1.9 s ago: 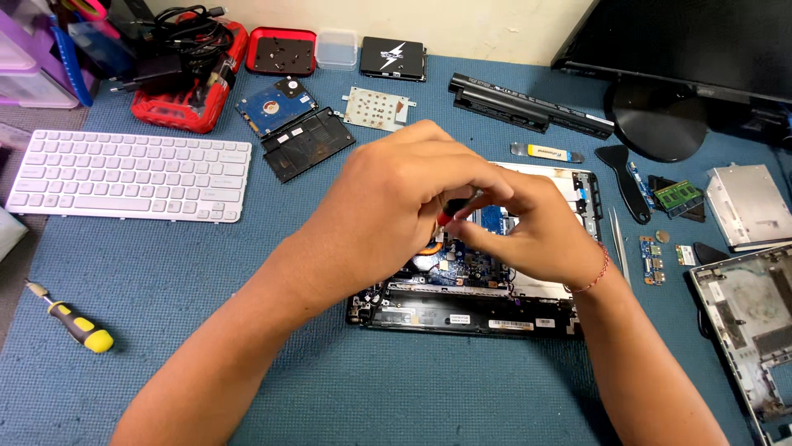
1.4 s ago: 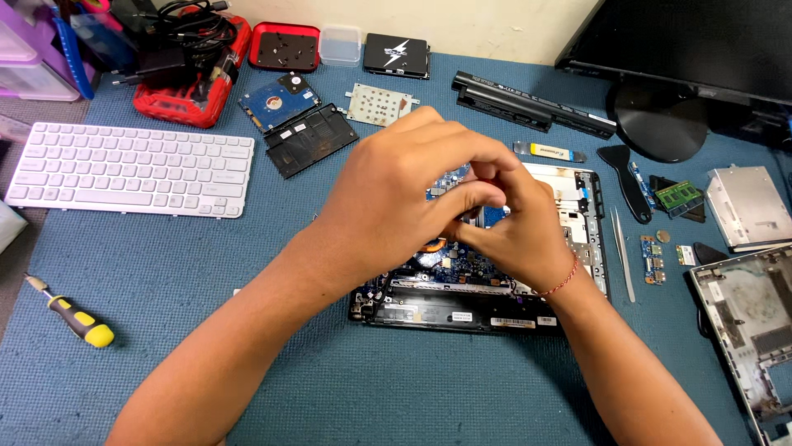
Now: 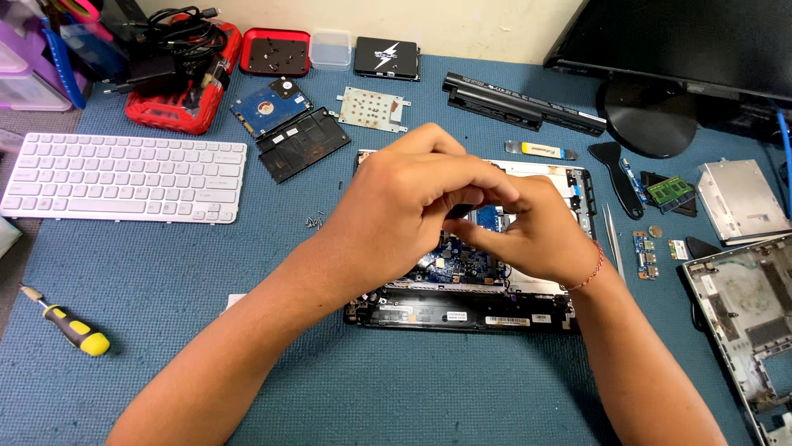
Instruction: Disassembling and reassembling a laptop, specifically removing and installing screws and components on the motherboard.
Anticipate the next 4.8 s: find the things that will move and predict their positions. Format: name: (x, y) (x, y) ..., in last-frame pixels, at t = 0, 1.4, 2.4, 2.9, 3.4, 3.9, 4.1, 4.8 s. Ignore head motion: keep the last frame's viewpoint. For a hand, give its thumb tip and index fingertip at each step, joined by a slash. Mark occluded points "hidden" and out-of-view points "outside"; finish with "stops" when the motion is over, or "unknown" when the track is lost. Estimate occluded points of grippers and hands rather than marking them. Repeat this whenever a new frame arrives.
red and black screwdriver: (460, 209) (497, 142) (483, 158) (492, 167) (489, 155) (481, 164) (492, 158) (492, 169)
left hand: (460, 190)/(512, 192) (482, 179)/(494, 159) (483, 134)/(531, 125) (515, 146)/(525, 126) (527, 145)/(533, 121) (481, 141)/(530, 140) (515, 144)/(532, 122) (513, 148)/(527, 123)
right hand: (453, 229)/(458, 207) (483, 165)/(484, 160) (462, 188)/(467, 146) (468, 179)/(496, 174) (472, 180)/(484, 174) (467, 186)/(466, 164) (470, 182)/(487, 170) (468, 180)/(480, 176)

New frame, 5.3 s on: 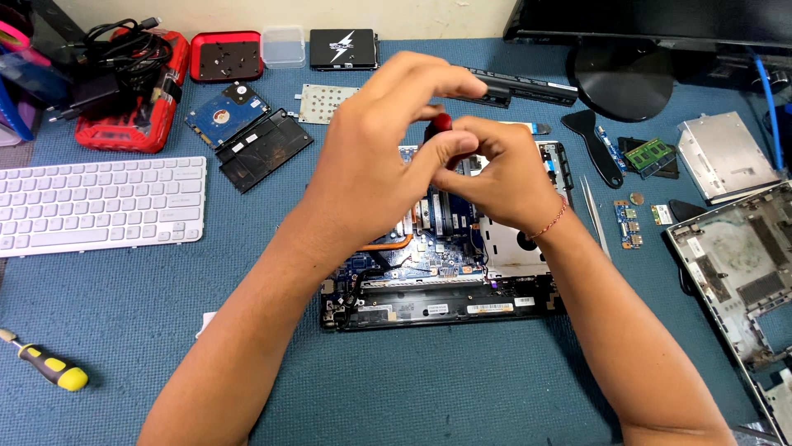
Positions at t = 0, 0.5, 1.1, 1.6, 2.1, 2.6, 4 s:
red and black screwdriver: (441, 141) (437, 153) (438, 146) (435, 155) (440, 165) (440, 168) (446, 196)
left hand: (449, 125)/(478, 96) (439, 120)/(462, 121) (442, 131)/(453, 113) (437, 128)/(451, 115) (448, 139)/(460, 124) (447, 143)/(462, 133) (427, 171)/(490, 178)
right hand: (431, 169)/(438, 157) (427, 178)/(430, 166) (431, 162)/(435, 157) (419, 178)/(431, 172) (425, 194)/(437, 186) (429, 197)/(433, 182) (441, 217)/(454, 198)

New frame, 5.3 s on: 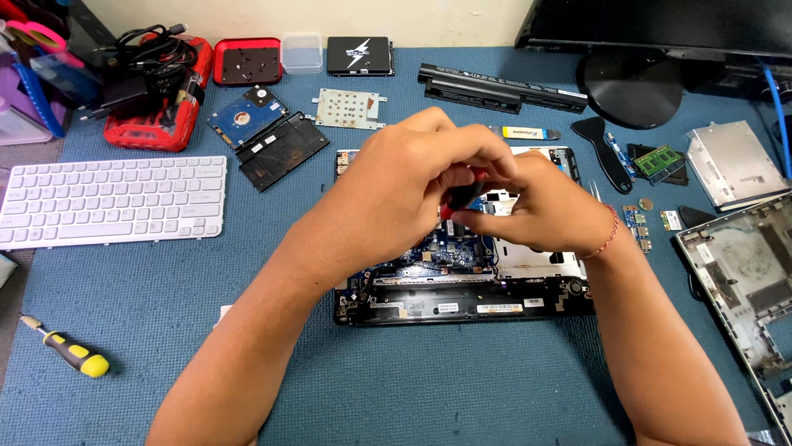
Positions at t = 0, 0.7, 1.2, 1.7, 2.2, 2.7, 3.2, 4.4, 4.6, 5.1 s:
red and black screwdriver: (459, 196) (449, 190) (455, 153) (451, 155) (451, 139) (449, 159) (438, 149) (426, 154) (433, 154) (436, 155)
left hand: (444, 179)/(508, 169) (427, 172)/(492, 164) (465, 130)/(478, 122) (462, 131)/(474, 127) (481, 141)/(472, 116) (475, 138)/(466, 129) (443, 122)/(468, 113) (426, 125)/(458, 116) (442, 133)/(466, 106) (435, 132)/(474, 94)
right hand: (456, 220)/(448, 197) (444, 225)/(440, 206) (444, 170)/(443, 147) (437, 173)/(436, 153) (436, 180)/(430, 157) (427, 182)/(441, 164) (424, 178)/(428, 166) (417, 181)/(417, 160) (426, 174)/(437, 166) (422, 173)/(424, 158)

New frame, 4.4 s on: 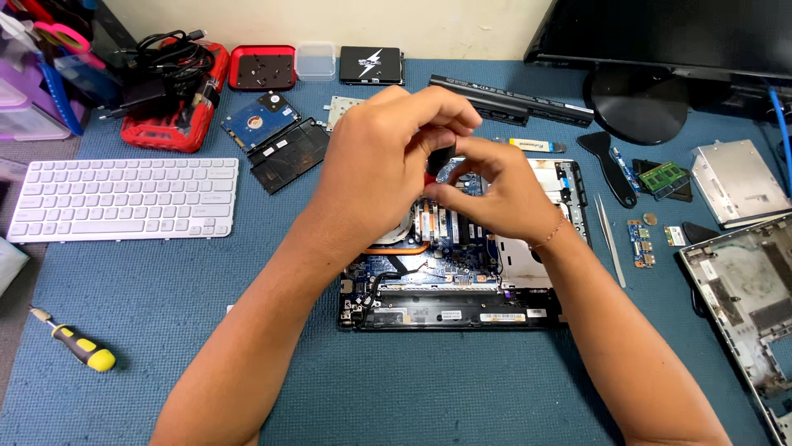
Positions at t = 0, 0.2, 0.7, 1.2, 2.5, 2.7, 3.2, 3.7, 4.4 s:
red and black screwdriver: (437, 162) (444, 162) (446, 163) (433, 166) (444, 173) (440, 167) (441, 172) (544, 117) (593, 134)
left hand: (438, 134)/(470, 126) (454, 143)/(477, 117) (447, 141)/(486, 107) (427, 141)/(472, 119) (438, 154)/(480, 135) (427, 148)/(478, 147) (439, 145)/(483, 127) (456, 169)/(461, 148) (491, 133)/(481, 128)
right hand: (426, 188)/(427, 168) (435, 182)/(446, 175) (431, 181)/(434, 166) (422, 191)/(419, 148) (423, 186)/(426, 142) (430, 190)/(429, 176) (430, 195)/(434, 169) (501, 138)/(514, 116) (538, 129)/(569, 134)

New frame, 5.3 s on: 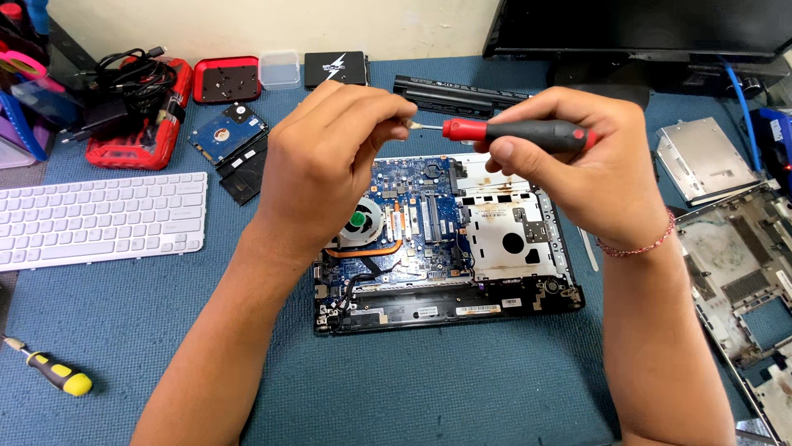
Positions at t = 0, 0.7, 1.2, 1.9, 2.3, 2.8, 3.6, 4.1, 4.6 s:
red and black screwdriver: (507, 133) (532, 148) (514, 151) (505, 144) (508, 138) (489, 100) (489, 92) (489, 92) (495, 95)
coin cell battery: hidden hidden (623, 201) hidden hidden hidden (430, 172) stops
left hand: (402, 113)/(407, 111) (423, 137)/(440, 138) (418, 146)/(442, 149) (425, 138)/(438, 147) (415, 137)/(430, 140) (395, 130)/(411, 129) stops
right hand: (493, 144)/(495, 129) (626, 150)/(641, 121) (633, 191)/(627, 188) (619, 198)/(625, 193) (540, 166)/(534, 161) (442, 159)/(443, 159) (438, 170)/(431, 168) (435, 173)/(433, 170) (429, 175)/(431, 166)

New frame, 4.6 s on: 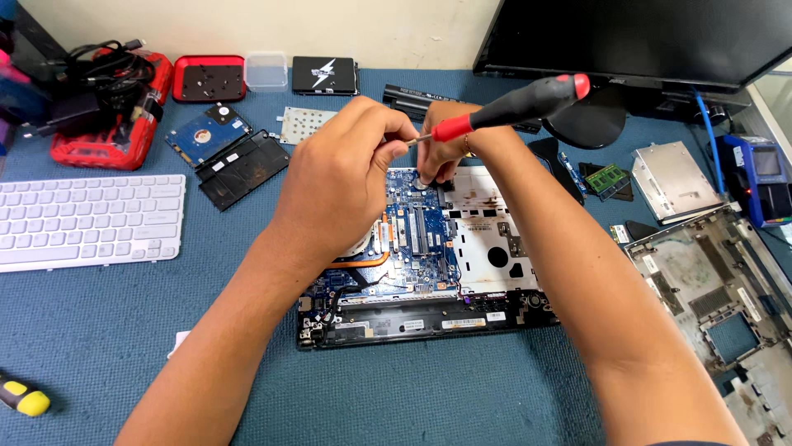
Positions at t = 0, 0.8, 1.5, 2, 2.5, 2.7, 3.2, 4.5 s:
red and black screwdriver: (495, 114) (443, 136) (469, 168) (478, 173) (479, 182) (477, 183) (529, 189) (582, 297)
small blue USB circuit board: (590, 242) (590, 242) (590, 242) (590, 242) (590, 242) (590, 242) hidden (597, 222)
left hand: (393, 141)/(406, 141) (381, 146)/(383, 152) (406, 159)/(400, 160) (416, 161)/(416, 155) (419, 162)/(421, 165) (421, 166)/(422, 168) (450, 184)/(453, 182) (524, 278)/(522, 276)
right hand: (420, 186)/(421, 177) (432, 183)/(436, 163) (478, 171)/(472, 162) (493, 173)/(486, 165) (488, 179)/(480, 175) (488, 181)/(479, 176) (564, 203)/(556, 168) (583, 235)/(600, 217)

